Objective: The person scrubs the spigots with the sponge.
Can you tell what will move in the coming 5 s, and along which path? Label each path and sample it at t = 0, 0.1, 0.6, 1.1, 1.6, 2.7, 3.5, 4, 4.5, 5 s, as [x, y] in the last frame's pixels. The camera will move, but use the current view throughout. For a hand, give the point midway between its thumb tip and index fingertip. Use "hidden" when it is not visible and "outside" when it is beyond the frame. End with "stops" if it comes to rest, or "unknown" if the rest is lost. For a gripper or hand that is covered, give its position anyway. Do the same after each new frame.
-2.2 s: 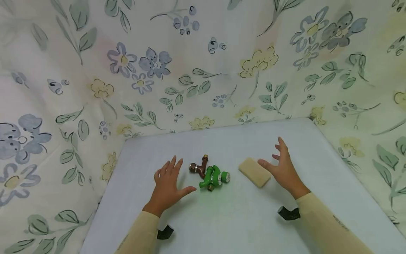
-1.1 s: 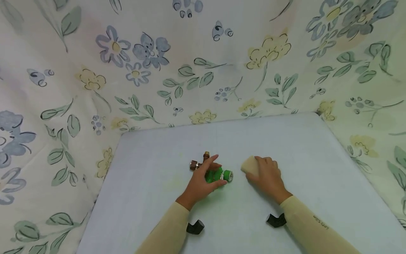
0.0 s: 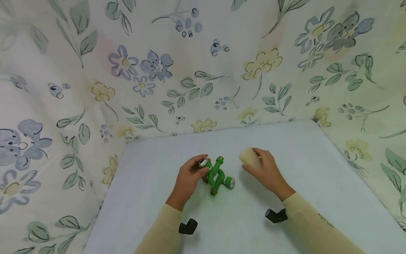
beige sponge: [250, 159] [248, 158] [228, 160] [220, 170] [227, 163] [221, 172] [223, 171] [228, 166] [233, 162] [224, 172]
right hand: [249, 156] [246, 153] [225, 160] [216, 172] [224, 162] [218, 173] [219, 172] [225, 165] [230, 162] [221, 173]

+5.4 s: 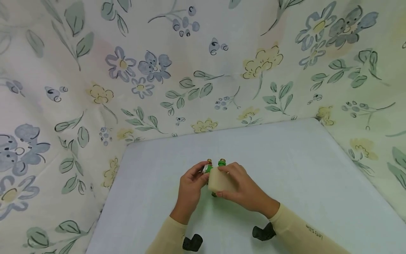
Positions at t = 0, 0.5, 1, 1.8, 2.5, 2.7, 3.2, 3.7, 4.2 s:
green plastic spigot: [214, 170] [214, 170] [217, 175] [220, 177] [214, 173] stops
beige sponge: [221, 181] [224, 178] [229, 172] [235, 167] [225, 176] [222, 179] [232, 174] stops
right hand: [218, 182] [221, 179] [227, 173] [234, 166] [222, 176] [219, 179] [229, 169] stops

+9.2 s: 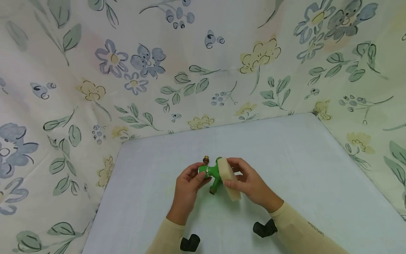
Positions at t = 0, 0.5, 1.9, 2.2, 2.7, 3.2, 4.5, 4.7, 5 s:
green plastic spigot: [213, 171] [214, 172] [216, 172] [217, 173] [217, 177] [219, 179] [213, 169] [213, 169] [216, 175]
left hand: [203, 170] [205, 170] [206, 171] [211, 174] [221, 183] stops

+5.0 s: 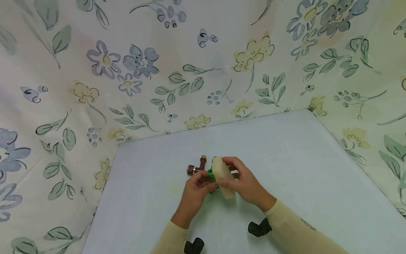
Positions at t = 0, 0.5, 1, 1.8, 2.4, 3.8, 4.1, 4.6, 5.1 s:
green plastic spigot: [212, 174] [216, 177] [218, 176] [211, 170] [213, 175] [210, 169] [209, 169] [207, 166] [211, 170]
beige sponge: [223, 177] [227, 175] [230, 171] [223, 179] [224, 177] [222, 181] [226, 178] [222, 184] [227, 182]
right hand: [220, 171] [223, 168] [227, 164] [219, 173] [221, 170] [218, 174] [222, 172] [219, 177] [221, 172]

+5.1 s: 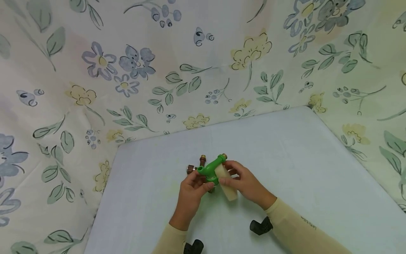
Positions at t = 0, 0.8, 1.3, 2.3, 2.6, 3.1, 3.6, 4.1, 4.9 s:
green plastic spigot: [210, 170] [207, 167] [204, 167] [205, 166] [205, 166] [207, 167] [210, 172] [203, 165] [202, 165]
right hand: [220, 172] [218, 177] [216, 179] [217, 178] [217, 179] [217, 177] [220, 173] [216, 179] [216, 176]

